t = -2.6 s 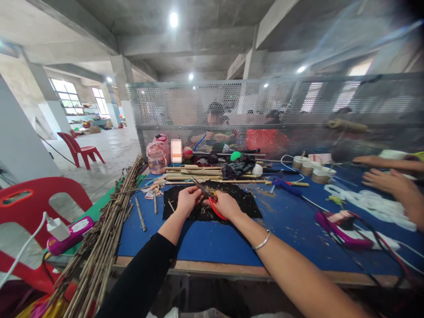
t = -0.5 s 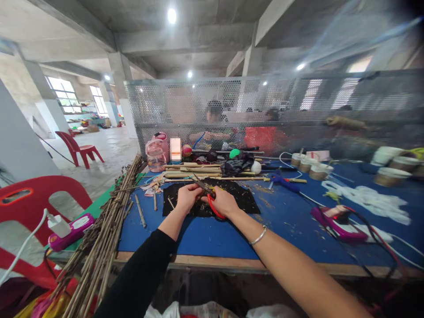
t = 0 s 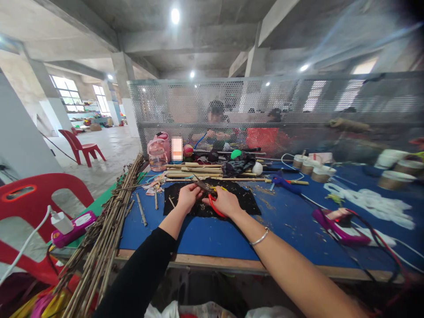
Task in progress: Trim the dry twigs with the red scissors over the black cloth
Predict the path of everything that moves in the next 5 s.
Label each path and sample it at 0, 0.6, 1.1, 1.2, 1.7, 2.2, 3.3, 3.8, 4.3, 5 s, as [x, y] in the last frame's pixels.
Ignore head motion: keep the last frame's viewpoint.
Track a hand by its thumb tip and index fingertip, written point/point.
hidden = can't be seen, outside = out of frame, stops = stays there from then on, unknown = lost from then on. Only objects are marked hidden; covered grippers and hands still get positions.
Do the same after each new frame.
red and yellow handled scissors: [210, 191] [209, 191] [210, 191] [210, 191] [210, 191] [209, 192] [200, 191] [200, 191] [200, 191] [219, 175]
short dry twig: [199, 186] [200, 186] [200, 187] [200, 187] [200, 188] [200, 187] [194, 180] [198, 181] [192, 179] [191, 173]
left hand: [203, 187]/[204, 186] [204, 187]/[205, 187] [204, 187]/[205, 187] [204, 187]/[204, 187] [204, 189]/[205, 189] [204, 187]/[203, 186] [199, 178]/[198, 183] [198, 178]/[197, 183] [196, 177]/[196, 183] [196, 173]/[195, 175]

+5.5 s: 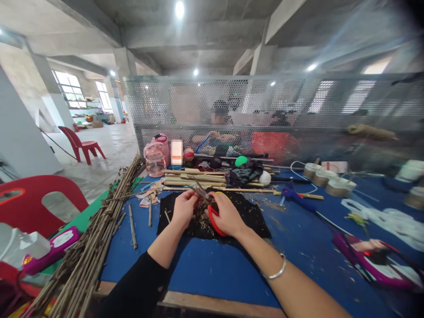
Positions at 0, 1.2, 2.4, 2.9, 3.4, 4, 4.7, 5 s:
red and yellow handled scissors: [208, 200] [211, 207] stops
short dry twig: [195, 193] [199, 201] [197, 198] stops
left hand: [201, 193]/[201, 192] [203, 202]/[207, 201] [201, 198]/[204, 199] [200, 199]/[202, 205] [201, 200]/[204, 205] [199, 200]/[202, 206] [200, 199]/[204, 204] [197, 200]/[199, 209]
right hand: [210, 210]/[208, 196] [205, 214]/[216, 207] [205, 214]/[214, 212] [204, 216]/[214, 217] [204, 215]/[215, 213] [204, 216]/[214, 215] [204, 215]/[214, 213] [204, 217]/[215, 216]

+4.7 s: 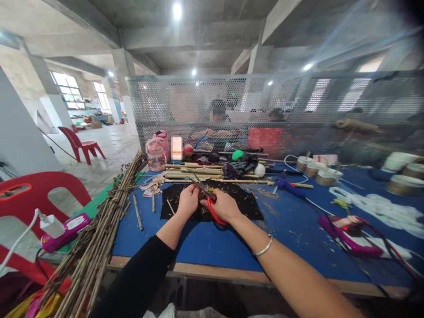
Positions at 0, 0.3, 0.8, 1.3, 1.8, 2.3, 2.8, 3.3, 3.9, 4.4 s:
red and yellow handled scissors: [209, 194] [209, 195] [208, 195] [207, 194] [207, 194] [212, 192] [217, 188] [216, 188] [211, 192] [210, 194]
thin dry twig: [170, 207] [170, 207] [170, 207] [170, 207] [170, 207] [170, 207] [175, 217] [195, 181] [203, 188] [203, 189]
left hand: [199, 187]/[203, 192] [197, 188]/[198, 196] [198, 186]/[201, 187] [200, 185]/[203, 186] [198, 186]/[203, 188] [179, 194]/[172, 189] [173, 206]/[173, 203] [197, 187]/[195, 190] [207, 190]/[208, 187] [205, 192]/[207, 189]
right hand: [203, 201]/[212, 199] [203, 203]/[213, 203] [203, 202]/[212, 200] [202, 201]/[211, 200] [202, 201]/[211, 201] [206, 197]/[216, 199] [211, 192]/[220, 198] [210, 193]/[218, 195] [205, 199]/[216, 193] [204, 200]/[214, 200]

